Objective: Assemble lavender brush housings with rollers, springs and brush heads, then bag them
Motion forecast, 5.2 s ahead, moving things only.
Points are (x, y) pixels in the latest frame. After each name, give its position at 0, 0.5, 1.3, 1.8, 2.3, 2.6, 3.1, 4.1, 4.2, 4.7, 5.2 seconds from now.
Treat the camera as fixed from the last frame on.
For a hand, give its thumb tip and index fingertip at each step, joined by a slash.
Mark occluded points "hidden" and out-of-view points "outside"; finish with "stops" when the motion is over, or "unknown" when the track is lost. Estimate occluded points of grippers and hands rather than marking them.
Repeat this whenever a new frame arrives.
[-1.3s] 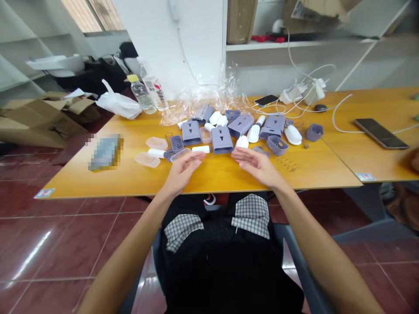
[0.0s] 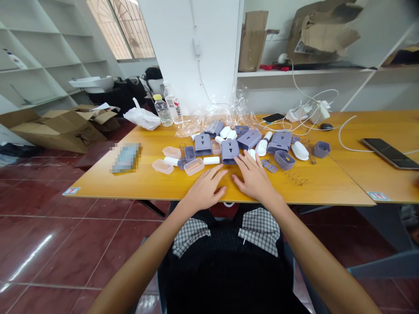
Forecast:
lavender brush housing: (230, 152) (226, 165) (243, 176) (240, 174) (243, 179) stops
white roller: (211, 160) (211, 160) (203, 158) (205, 157) (204, 160) (205, 158) (207, 162) (218, 181) stops
lavender brush housing: (280, 142) (280, 142) (280, 142) (280, 142) (280, 142) (280, 142) (282, 133) stops
lavender end cap: (284, 160) (284, 160) (284, 160) (284, 160) (284, 160) (284, 160) (273, 141) stops
left hand: (224, 187)/(230, 172) (220, 181)/(221, 166) (203, 169)/(205, 159) (206, 169)/(207, 157) (208, 164)/(204, 161) (207, 164)/(209, 158) (208, 166)/(209, 161) (215, 190)/(217, 179) (215, 191)/(218, 180) (215, 190)/(218, 180) (215, 190)/(213, 184)
right hand: (234, 175)/(230, 158) (227, 191)/(217, 180) (244, 186)/(241, 171) (242, 182)/(239, 168) (245, 190)/(242, 172) (273, 175)/(269, 167) (261, 157)/(254, 157) (246, 193)/(242, 169) stops

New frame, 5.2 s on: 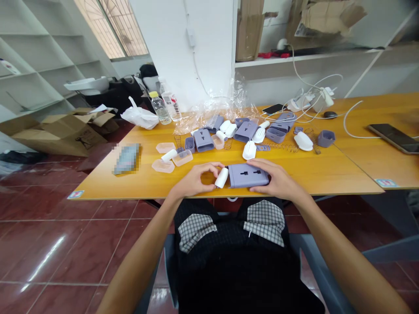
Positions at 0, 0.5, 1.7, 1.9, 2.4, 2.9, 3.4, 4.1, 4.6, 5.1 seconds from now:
left hand: (218, 186)/(216, 180) (221, 183)/(220, 172) (217, 188)/(215, 181) (218, 188)/(216, 181) (221, 188)/(217, 177) stops

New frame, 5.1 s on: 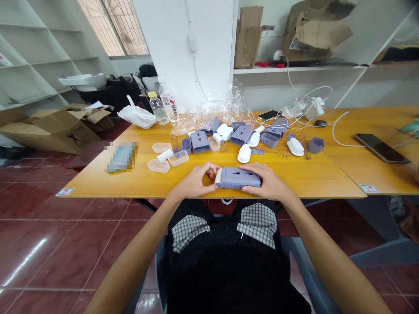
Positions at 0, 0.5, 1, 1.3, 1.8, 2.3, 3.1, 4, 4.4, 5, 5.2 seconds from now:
left hand: (216, 186)/(215, 177) (216, 186)/(213, 178) (215, 187)/(212, 179) (216, 187)/(215, 177) (219, 189)/(221, 176) (218, 190)/(222, 178) (217, 188)/(222, 178) (217, 189)/(221, 179) (218, 188)/(222, 178) stops

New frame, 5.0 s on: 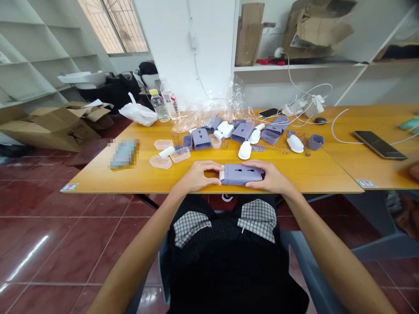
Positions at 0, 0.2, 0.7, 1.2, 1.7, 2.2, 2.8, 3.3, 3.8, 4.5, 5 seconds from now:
lavender brush housing: (242, 174) (243, 174) (246, 170) (244, 172) (239, 170) (239, 170) (239, 167) stops
white roller: (222, 174) (222, 174) (225, 168) (222, 172) (219, 170) (220, 171) (219, 166) stops
left hand: (222, 183)/(225, 172) (223, 183)/(225, 172) (221, 173)/(216, 179) (225, 182)/(227, 165) (225, 182)/(225, 161) (224, 181)/(225, 164) (222, 178)/(221, 156) (210, 171)/(212, 160) stops
right hand: (245, 185)/(241, 167) (244, 185)/(240, 165) (247, 181)/(243, 162) (245, 183)/(241, 164) (244, 182)/(242, 159) (245, 180)/(242, 159) (245, 177)/(245, 156) (251, 174)/(248, 154) (259, 170)/(260, 158) stops

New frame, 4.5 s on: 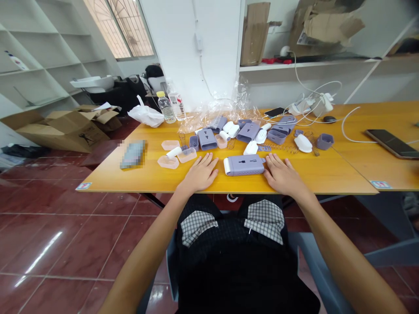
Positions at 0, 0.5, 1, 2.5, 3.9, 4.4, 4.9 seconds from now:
translucent pink cap: (187, 155) (187, 155) hidden (212, 162) (220, 167) stops
left hand: (217, 170)/(217, 159) (217, 170)/(217, 159) (203, 159)/(202, 149) (210, 168)/(214, 157) (221, 177)/(224, 159) (218, 176)/(221, 156) (218, 176)/(222, 157)
right hand: (264, 169)/(265, 158) (264, 169)/(265, 158) (264, 169)/(264, 158) (261, 169)/(259, 154) (248, 180)/(247, 158) stops

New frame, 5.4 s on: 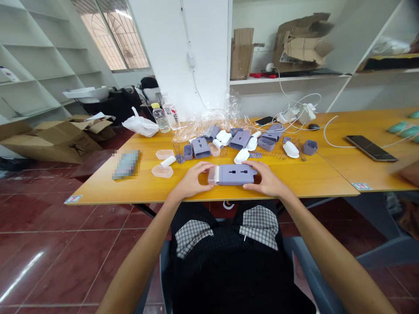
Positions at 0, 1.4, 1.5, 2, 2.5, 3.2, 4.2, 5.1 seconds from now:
left hand: (212, 185)/(217, 168) (220, 191)/(222, 174) (220, 191)/(222, 174) (221, 188)/(223, 170) (224, 191)/(223, 169) (225, 193)/(222, 167) (205, 176)/(207, 166) (205, 175)/(206, 166)
right hand: (242, 185)/(241, 164) (244, 189)/(240, 166) (244, 189)/(240, 166) (243, 187)/(241, 166) (241, 191)/(238, 169) (240, 188)/(237, 162) (254, 174)/(253, 162) (255, 174)/(255, 163)

